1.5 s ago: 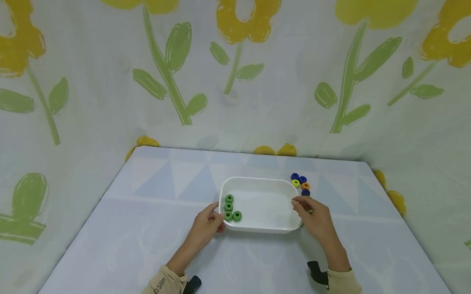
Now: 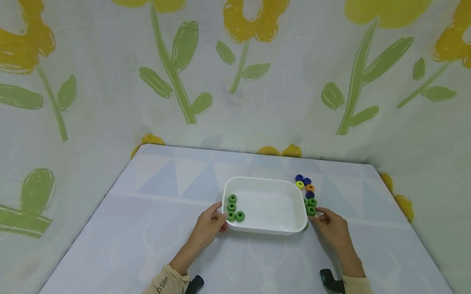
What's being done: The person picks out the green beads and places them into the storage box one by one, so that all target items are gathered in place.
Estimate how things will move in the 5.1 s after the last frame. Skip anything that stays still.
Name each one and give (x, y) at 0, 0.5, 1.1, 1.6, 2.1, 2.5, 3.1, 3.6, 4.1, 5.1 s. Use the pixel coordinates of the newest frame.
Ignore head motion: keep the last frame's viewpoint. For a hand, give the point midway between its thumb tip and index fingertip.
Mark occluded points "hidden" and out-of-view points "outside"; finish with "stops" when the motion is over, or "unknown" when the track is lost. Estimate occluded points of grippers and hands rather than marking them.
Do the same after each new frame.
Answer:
green bead: (311, 211) (310, 210) (317, 206) (309, 198) (281, 198) (258, 201) (249, 206) (244, 206) (240, 207) (238, 207)
right hand: (314, 215) (311, 214) (316, 208) (309, 200) (280, 202) (256, 205) (248, 210) (245, 209) (242, 210) (263, 200)

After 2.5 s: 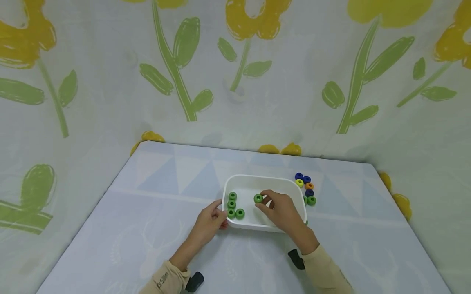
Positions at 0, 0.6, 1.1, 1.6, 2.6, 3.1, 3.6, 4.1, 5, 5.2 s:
green bead: (258, 198) (250, 203) (245, 204) (240, 205) stops
green bead: hidden hidden hidden hidden hidden hidden hidden (305, 221) (308, 216) (312, 211)
right hand: (256, 202) (248, 208) (245, 206) (242, 207) (263, 198) (302, 195) (307, 205) (308, 215) (307, 218) (311, 213)

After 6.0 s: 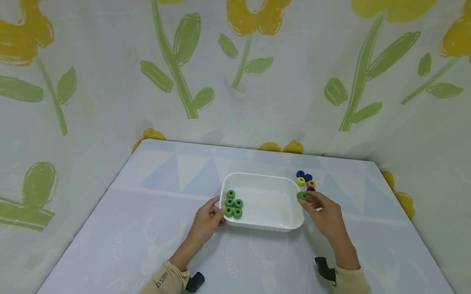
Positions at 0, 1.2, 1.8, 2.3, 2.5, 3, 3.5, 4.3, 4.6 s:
green bead: (302, 196) (254, 200) (247, 198) (239, 195) stops
right hand: (302, 197) (253, 204) (247, 200) (242, 200) (242, 200) (251, 193) (303, 190) (304, 207) (302, 206)

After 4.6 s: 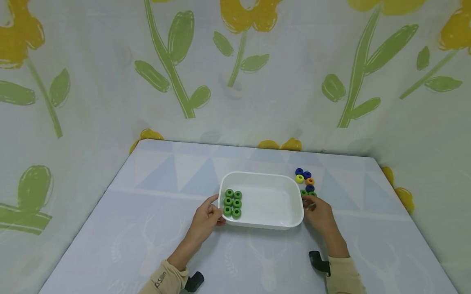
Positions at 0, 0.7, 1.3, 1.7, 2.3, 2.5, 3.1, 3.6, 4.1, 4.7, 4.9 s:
green bead: hidden (304, 197) (306, 190) (306, 180) (283, 175) (268, 179) (251, 188) (248, 192) (243, 190) (239, 188) (238, 188)
right hand: (301, 204) (304, 199) (306, 191) (306, 182) (282, 178) (266, 181) (249, 190) (246, 196) (243, 191) stops

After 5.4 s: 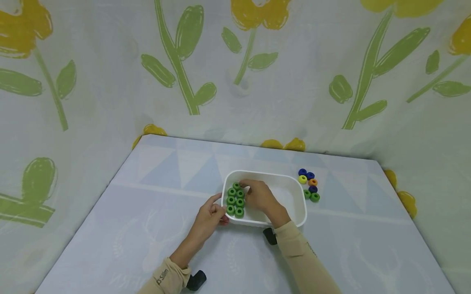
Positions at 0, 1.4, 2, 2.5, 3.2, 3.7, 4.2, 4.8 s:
green bead: (315, 197) (315, 197) (315, 196) (319, 194) (311, 180) (274, 181) (258, 193) (245, 188)
right hand: (242, 191) (317, 194) (315, 199) (319, 196) (311, 181) (273, 184) (255, 196) (245, 193)

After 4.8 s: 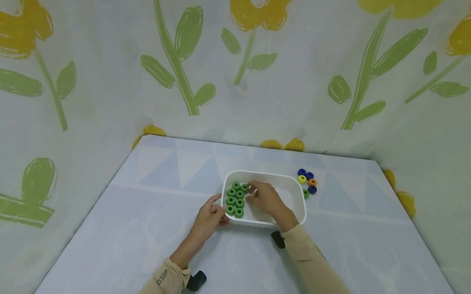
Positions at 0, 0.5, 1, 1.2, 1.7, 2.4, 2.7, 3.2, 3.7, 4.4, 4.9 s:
green bead: (306, 194) (306, 194) (306, 194) (306, 194) (306, 194) (306, 193) (306, 193) (308, 191) (302, 182) (263, 200) (252, 209)
right hand: (245, 193) (246, 193) (258, 187) (276, 185) (307, 187) (308, 195) (306, 194) (308, 194) (303, 185) (263, 205) (251, 212)

